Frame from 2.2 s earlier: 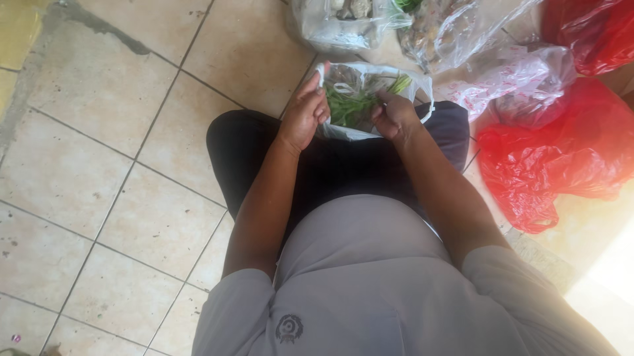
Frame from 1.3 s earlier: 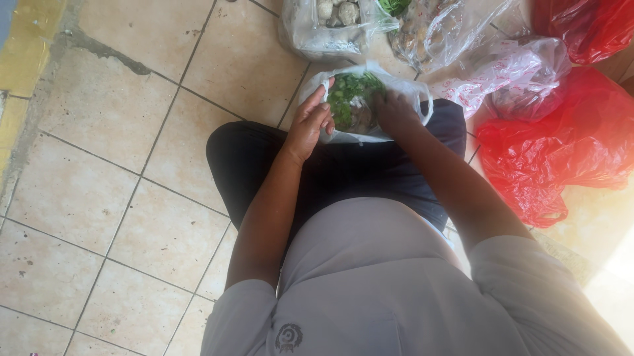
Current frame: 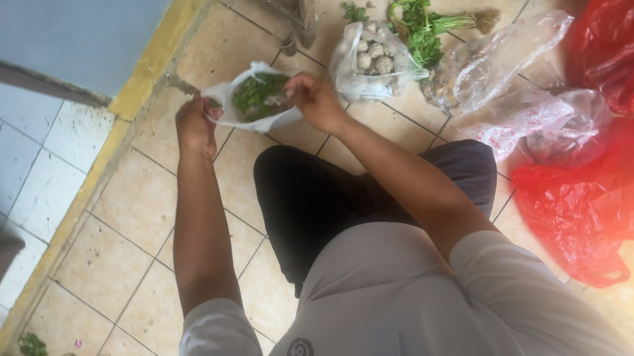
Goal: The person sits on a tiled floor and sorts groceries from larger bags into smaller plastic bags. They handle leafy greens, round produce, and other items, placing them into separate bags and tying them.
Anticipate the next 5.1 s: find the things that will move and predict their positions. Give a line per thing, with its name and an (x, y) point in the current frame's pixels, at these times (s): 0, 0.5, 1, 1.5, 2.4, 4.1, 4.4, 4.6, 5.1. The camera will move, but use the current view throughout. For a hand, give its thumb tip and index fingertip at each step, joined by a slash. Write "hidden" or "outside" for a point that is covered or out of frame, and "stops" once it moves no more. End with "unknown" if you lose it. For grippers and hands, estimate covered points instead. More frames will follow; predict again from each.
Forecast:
white plastic carrier bag: (256, 101) (277, 102) (277, 102) (277, 102) (294, 85) (308, 77) stops
handful of leafy greens: (260, 95) (266, 86) (266, 86) (266, 86) (287, 65) (306, 51) stops
small clear bag with red print: hidden hidden hidden hidden hidden (401, 191) (364, 174) (351, 158) (388, 174)
bunch of spare red-printed plastic bags: (500, 129) (500, 129) (500, 129) (500, 129) (500, 129) (399, 137) (480, 154) (600, 190) (499, 160)
left hand: (199, 96)/(207, 98) (265, 129)/(261, 109) (481, 344)/(484, 318) (392, 197)/(379, 190) (266, 55)/(265, 51) (408, 160)/(408, 155) (353, 137)/(350, 140) (341, 127)/(347, 133) (383, 149)/(369, 168)
right hand: (293, 97)/(289, 95) (464, 115)/(451, 116) (526, 210)/(535, 210) (433, 269)/(435, 264) (460, 307)/(456, 299) (399, 194)/(434, 156) (540, 172)/(536, 168) (590, 210)/(610, 205) (447, 175)/(484, 140)

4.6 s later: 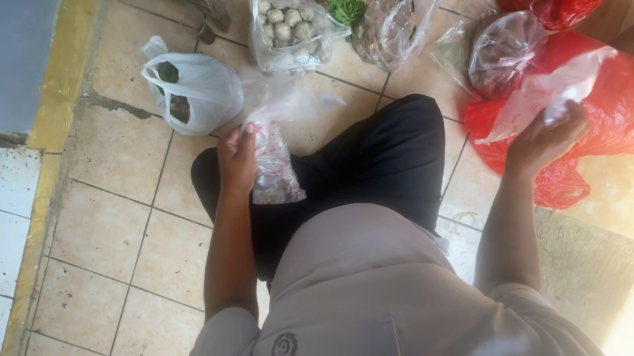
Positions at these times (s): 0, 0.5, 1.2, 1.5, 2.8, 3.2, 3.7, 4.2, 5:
small clear bag with red print: (275, 150) (314, 153) (320, 146) (326, 129) (359, 144) (334, 145) (299, 121) (305, 123) (307, 97)
bunch of spare red-printed plastic bags: (550, 91) (449, 95) stops
clear bag of fried tofu pieces: (391, 32) (391, 32) (391, 32) (391, 32) (391, 32) (391, 32) (391, 32) (391, 32) (384, 9)
left hand: (251, 125)/(263, 128) (297, 131)/(295, 153) (337, 147)/(327, 129) (343, 154)/(335, 127) (344, 152)/(345, 132) (358, 175)/(363, 144) (287, 144)/(277, 109) (286, 134)/(280, 100) (361, 56)/(344, 46)
right hand: (535, 116)/(552, 105) (380, 133)/(397, 87) (341, 130)/(342, 130) (336, 156)/(333, 134) (353, 134)/(344, 116) (332, 144)/(318, 124) (310, 159)/(298, 142) (319, 134)/(315, 119) (356, 76)/(356, 58)

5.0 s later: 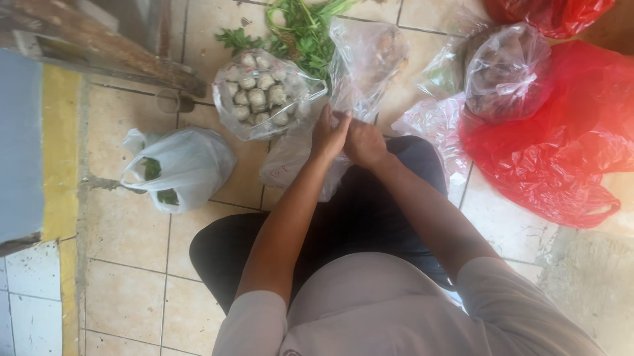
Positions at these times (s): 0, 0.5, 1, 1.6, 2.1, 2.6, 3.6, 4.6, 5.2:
small clear bag with red print: (297, 163) (311, 167) (308, 158) (302, 163) (301, 163) (281, 186) (249, 204) (247, 197) (294, 228)
clear bag of fried tofu pieces: (365, 67) (381, 97) (375, 109) (380, 102) (379, 97) (376, 104) (365, 121) stops
clear bag of meatballs: (263, 95) (263, 95) (263, 95) (263, 95) (263, 95) (263, 95) (263, 95) (254, 118) (256, 139)
left hand: (346, 116)/(329, 105) (332, 106)/(335, 101) (343, 104)/(347, 122) (361, 123)/(330, 107) (341, 107)/(346, 110) (316, 162)/(314, 152) (234, 181)/(221, 167) (195, 151)/(210, 141) (294, 238)/(298, 214)
right hand: (344, 138)/(341, 119) (406, 93)/(435, 78) (398, 89)/(392, 75) (422, 83)/(431, 76) (386, 85)/(392, 62) (395, 118)/(400, 106) (332, 188)/(329, 183) (293, 97)/(290, 88) (317, 216)/(311, 213)

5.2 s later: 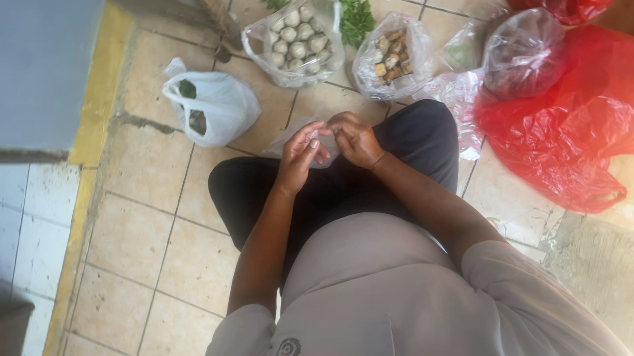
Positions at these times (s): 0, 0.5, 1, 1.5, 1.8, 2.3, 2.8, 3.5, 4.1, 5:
small clear bag with red print: (312, 138) (304, 132) (295, 112) (295, 109) (289, 107) (285, 111) (283, 113) (305, 112) (299, 112) (301, 121)
clear bag of meatballs: (297, 43) (297, 43) (288, 40) (292, 34) (279, 35) stops
pale round meatball: hidden hidden hidden hidden hidden hidden hidden hidden (300, 65) (340, 139)
left hand: (314, 140)/(319, 122) (254, 98)/(242, 92) (256, 63)/(259, 62) (247, 81)/(267, 72) (240, 83)/(270, 66) (242, 84)/(275, 70) (236, 83)/(272, 70) (247, 83)/(278, 71) stops
right hand: (334, 133)/(329, 129) (321, 150)/(319, 144) (328, 133)/(325, 129) (335, 123)/(336, 116) (316, 95)/(315, 90) (318, 64)/(318, 44) (307, 72)/(299, 71) (300, 65)/(301, 58) (298, 70)/(300, 65) (343, 145)/(335, 132)

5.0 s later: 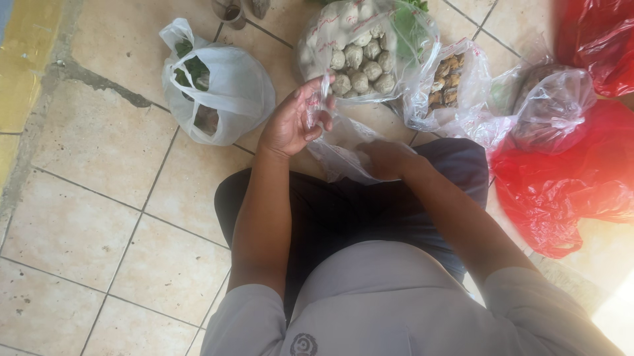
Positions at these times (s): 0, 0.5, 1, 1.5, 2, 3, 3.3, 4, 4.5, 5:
small clear bag with red print: (349, 148) (357, 143) (358, 139) (356, 144) (352, 143) (353, 145) (351, 147) (344, 137) (348, 156) (351, 143)
left hand: (296, 87)/(330, 76) (297, 91)/(321, 63) (302, 90)/(326, 65) (297, 90)/(324, 62) (277, 88)/(315, 60) (283, 85)/(320, 57) (284, 86)/(320, 58) (277, 85)/(318, 58) (284, 94)/(322, 64) (282, 93)/(322, 65)
right hand: (366, 167)/(358, 148) (347, 56)/(357, 27) (359, 52)/(368, 40) (349, 138)/(345, 133) (332, 67)/(332, 48) (362, 139)/(353, 118) (355, 114)/(353, 107) (334, 50)/(337, 42) (349, 143)/(348, 136) (350, 66)/(355, 51)

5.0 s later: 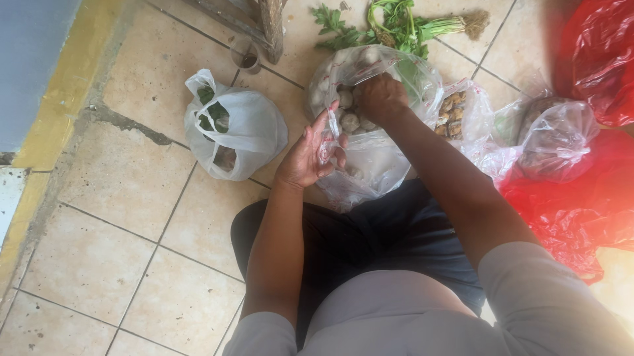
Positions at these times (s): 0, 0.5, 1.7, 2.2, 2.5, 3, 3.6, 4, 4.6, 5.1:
right hand: (358, 103)/(363, 90) (372, 149)/(362, 134) (371, 170)/(367, 153) (350, 127)/(351, 112) (367, 130)/(370, 114) (370, 151)/(370, 143) (375, 119)/(378, 108) (359, 168)/(362, 159) (353, 115)/(360, 94) (365, 153)/(376, 139)

